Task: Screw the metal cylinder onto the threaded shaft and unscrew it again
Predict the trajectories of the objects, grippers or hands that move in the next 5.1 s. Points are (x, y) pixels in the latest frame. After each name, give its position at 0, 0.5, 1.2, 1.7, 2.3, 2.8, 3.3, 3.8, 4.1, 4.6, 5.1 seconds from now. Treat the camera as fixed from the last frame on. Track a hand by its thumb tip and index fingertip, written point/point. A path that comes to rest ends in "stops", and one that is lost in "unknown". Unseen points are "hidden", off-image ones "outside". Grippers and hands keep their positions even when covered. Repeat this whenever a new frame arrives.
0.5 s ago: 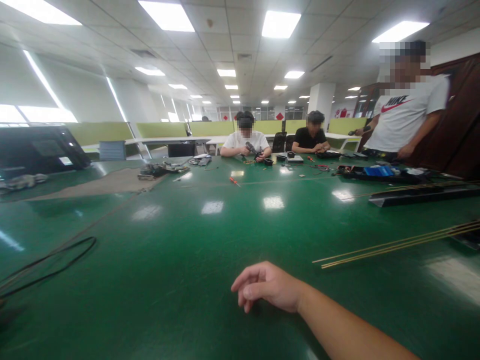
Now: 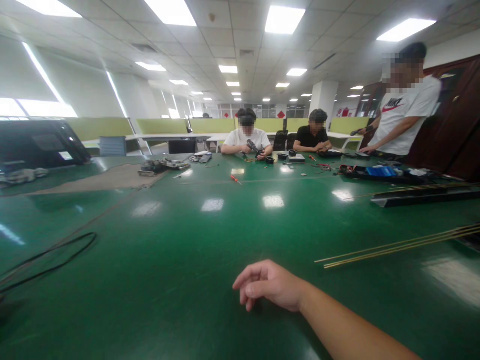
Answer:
right hand: (244, 295)/(236, 291) (244, 281)/(242, 268) (252, 282)/(247, 262) (250, 281)/(244, 269) (249, 278)/(246, 275) stops

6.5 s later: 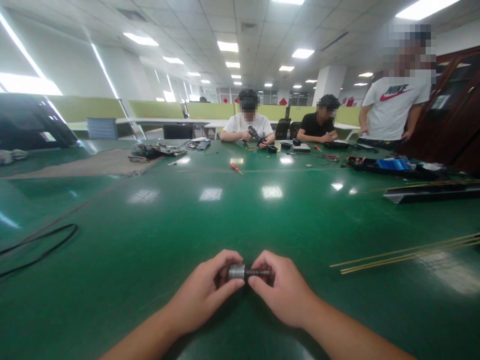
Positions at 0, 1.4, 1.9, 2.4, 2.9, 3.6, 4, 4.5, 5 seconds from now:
silver metal cylinder: (236, 271) (235, 269) (235, 268) (233, 267) (233, 264) (232, 265) (231, 264) stops
dark threaded shaft: (253, 272) (253, 269) (253, 268) (252, 268) (252, 264) stops
left hand: (242, 279)/(243, 268) (239, 277)/(240, 268) (238, 276)/(239, 267) (237, 275)/(238, 266) (236, 272)/(238, 264) (235, 272)/(236, 263) (234, 270)/(235, 261) stops
right hand: (254, 280)/(255, 278) (255, 276)/(256, 274) (255, 276)/(256, 273) (255, 274)/(256, 272) (256, 273)/(258, 271) (258, 270)/(259, 268) stops

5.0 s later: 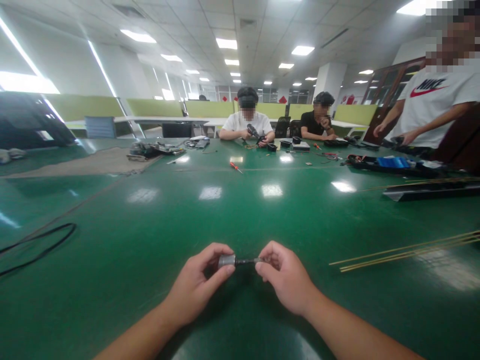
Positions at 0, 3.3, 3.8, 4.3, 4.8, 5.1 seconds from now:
silver metal cylinder: (227, 261) hidden hidden hidden (240, 262) (244, 266)
dark threaded shaft: (248, 261) hidden hidden hidden (256, 255) (258, 263)
right hand: (257, 266)/(260, 266) (242, 324)/(235, 304) (247, 312)/(239, 291) (247, 304)/(243, 280) (263, 275)/(259, 242) (259, 276)/(254, 263)

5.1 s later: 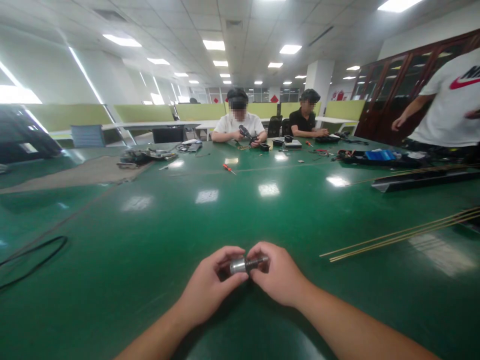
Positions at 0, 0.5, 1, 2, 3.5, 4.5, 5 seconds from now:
right hand: (254, 274)/(248, 262) (251, 273)/(247, 266) (251, 273)/(252, 270) (255, 275)/(255, 270) (255, 272)/(256, 268) stops

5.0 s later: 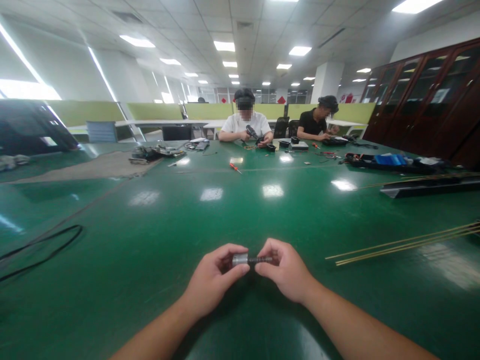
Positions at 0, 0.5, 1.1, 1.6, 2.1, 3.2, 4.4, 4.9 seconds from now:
silver metal cylinder: (240, 259) (240, 260) (239, 258) (239, 258) (238, 258) (238, 257) (234, 253) (232, 253)
left hand: (248, 267)/(248, 257) (249, 267)/(248, 256) (248, 266)/(247, 255) (248, 266)/(246, 255) (247, 265)/(245, 254) (247, 265)/(245, 254) (243, 258)/(242, 250) (241, 256)/(240, 249)

